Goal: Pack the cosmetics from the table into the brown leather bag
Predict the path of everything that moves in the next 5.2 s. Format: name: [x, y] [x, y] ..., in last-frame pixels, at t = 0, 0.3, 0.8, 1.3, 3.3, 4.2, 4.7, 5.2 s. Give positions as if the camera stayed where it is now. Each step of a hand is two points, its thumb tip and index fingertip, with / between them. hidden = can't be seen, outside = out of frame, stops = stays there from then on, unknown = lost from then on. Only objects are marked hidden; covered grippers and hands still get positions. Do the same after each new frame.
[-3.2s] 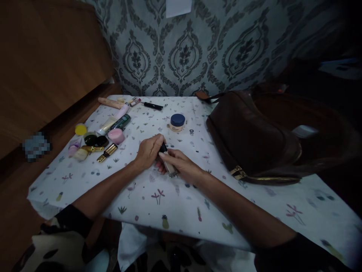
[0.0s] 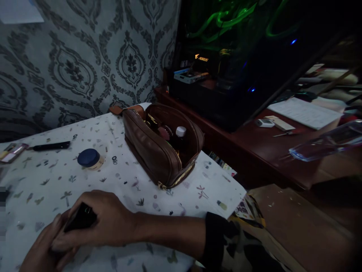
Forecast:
beige foundation bottle with black cap: [74, 228] [76, 220] [85, 204] [84, 209] [171, 162] [193, 141] [188, 141] [191, 144]
brown leather bag: [161, 145] [161, 145] [161, 145] [161, 145] [153, 135] [160, 145] [157, 142] [158, 140]
right hand: [49, 254]/[68, 222] [65, 226]/[74, 207] [76, 196]/[87, 189] [64, 217]/[84, 185] [182, 149]/[174, 117] [189, 143]/[180, 133] [185, 145]/[176, 137] [187, 150]/[180, 144]

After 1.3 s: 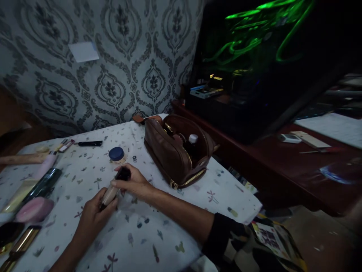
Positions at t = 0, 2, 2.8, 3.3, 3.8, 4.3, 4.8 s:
beige foundation bottle with black cap: [114, 188] [184, 152] [203, 145] [200, 146] [202, 149] [200, 145] [203, 143]
brown leather bag: [178, 149] [171, 139] [176, 145] [171, 143] [172, 142] stops
left hand: [117, 198]/[110, 205] [178, 164]/[175, 154] [182, 164]/[181, 156] [180, 162]/[181, 156] [179, 163]/[182, 156] [178, 163]/[182, 155] [181, 154]/[184, 153]
right hand: [106, 186]/[115, 171] [191, 142]/[187, 123] [200, 147]/[192, 138] [197, 149]/[189, 143] [199, 154]/[193, 148] [199, 147]/[188, 139] [201, 146]/[196, 130]

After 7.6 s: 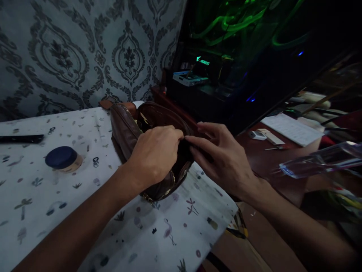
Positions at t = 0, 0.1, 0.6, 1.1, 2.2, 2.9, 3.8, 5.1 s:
brown leather bag: [153, 147] [152, 147] [154, 146] [154, 146] [155, 150] [152, 147] [144, 150] [144, 150]
left hand: [176, 138]/[180, 146] [176, 141]/[176, 153] [163, 180]/[176, 180] [169, 182]/[177, 180] [162, 186]/[174, 185] [159, 184]/[174, 178] [131, 192]/[133, 162] [56, 188]/[41, 162]
right hand: [193, 148]/[183, 138] [191, 149]/[181, 142] [189, 150]/[182, 144] [183, 143]/[175, 129] [189, 178]/[183, 180] [188, 178]/[181, 170] [161, 195]/[165, 171] [56, 169]/[79, 142]

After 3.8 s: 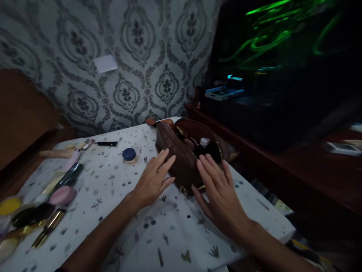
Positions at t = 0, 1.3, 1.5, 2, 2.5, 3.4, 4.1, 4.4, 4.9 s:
left hand: [173, 179]/[175, 158] [126, 173]/[120, 157] [126, 175]/[121, 156] [127, 175]/[122, 156] [122, 174]/[123, 162] [83, 174]/[82, 168] [87, 173]/[89, 167] [79, 167]/[81, 164] [64, 154]/[65, 149]
right hand: [195, 184]/[197, 161] [126, 162]/[137, 147] [123, 163]/[135, 149] [126, 164]/[133, 150] [127, 164]/[134, 149] [128, 162]/[133, 151] stops

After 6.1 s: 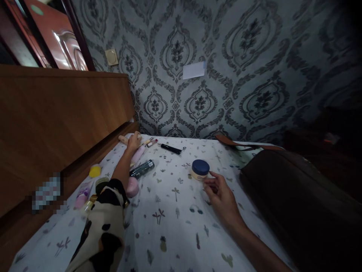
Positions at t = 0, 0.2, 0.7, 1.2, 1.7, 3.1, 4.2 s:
small cream-yellow jar: [139, 138] [147, 136] [187, 183] [194, 203] [201, 214] [204, 208] [206, 215]
left hand: [143, 137]/[141, 134] [148, 135]/[148, 133] [192, 189]/[193, 180] [194, 215]/[196, 195] [187, 224]/[197, 193] [192, 229]/[195, 190] [193, 225]/[198, 197]
right hand: [205, 182]/[207, 172] [205, 183]/[207, 173] [202, 186]/[203, 180] [203, 210]/[197, 198] [197, 220]/[192, 206] [202, 215]/[202, 202] [208, 209]/[205, 193]

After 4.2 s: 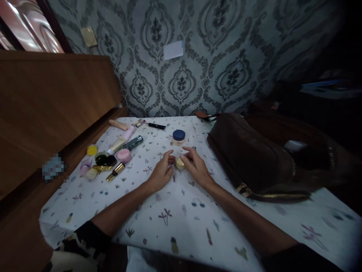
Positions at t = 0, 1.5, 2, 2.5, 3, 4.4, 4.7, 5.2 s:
round dark green jar: [101, 159] [101, 159] [101, 159] hidden hidden [171, 183] [171, 170] [172, 175]
left hand: [172, 169]/[175, 152] [173, 170]/[178, 155] [142, 150]/[143, 141] [108, 149]/[102, 148] [106, 148]/[101, 142] [170, 178]/[171, 161] [165, 152]/[172, 153] [163, 151]/[172, 153]
right hand: [181, 156]/[180, 149] [177, 169]/[176, 161] [177, 168]/[177, 162] [178, 168]/[177, 162] [183, 163]/[182, 155] [165, 194]/[162, 176] [169, 178]/[171, 166] [172, 185]/[170, 163]

